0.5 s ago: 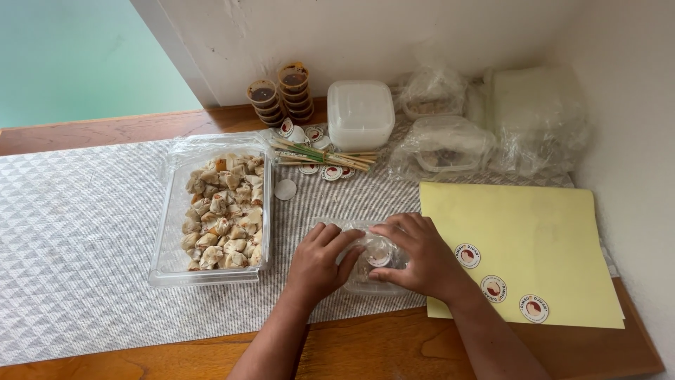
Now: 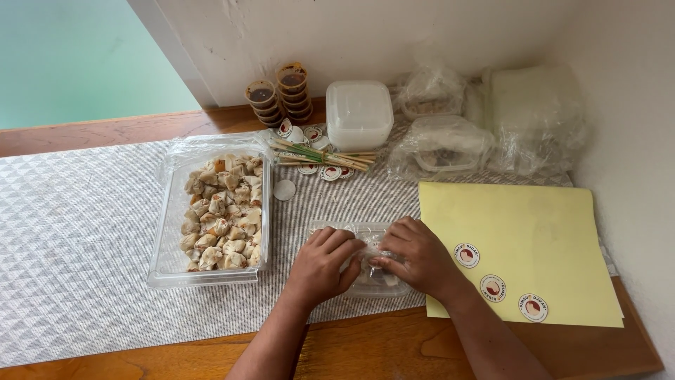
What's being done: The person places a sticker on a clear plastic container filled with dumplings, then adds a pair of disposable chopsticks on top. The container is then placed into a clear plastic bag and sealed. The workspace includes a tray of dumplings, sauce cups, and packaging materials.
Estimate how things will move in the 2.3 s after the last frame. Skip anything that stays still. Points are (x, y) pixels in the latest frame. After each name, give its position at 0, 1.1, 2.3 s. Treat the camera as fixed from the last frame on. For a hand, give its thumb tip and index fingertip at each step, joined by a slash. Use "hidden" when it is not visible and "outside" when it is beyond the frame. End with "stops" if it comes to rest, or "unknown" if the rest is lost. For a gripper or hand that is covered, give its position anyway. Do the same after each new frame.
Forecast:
left hand: (359, 254)/(362, 250) (369, 272)/(352, 254) (347, 247)/(356, 236)

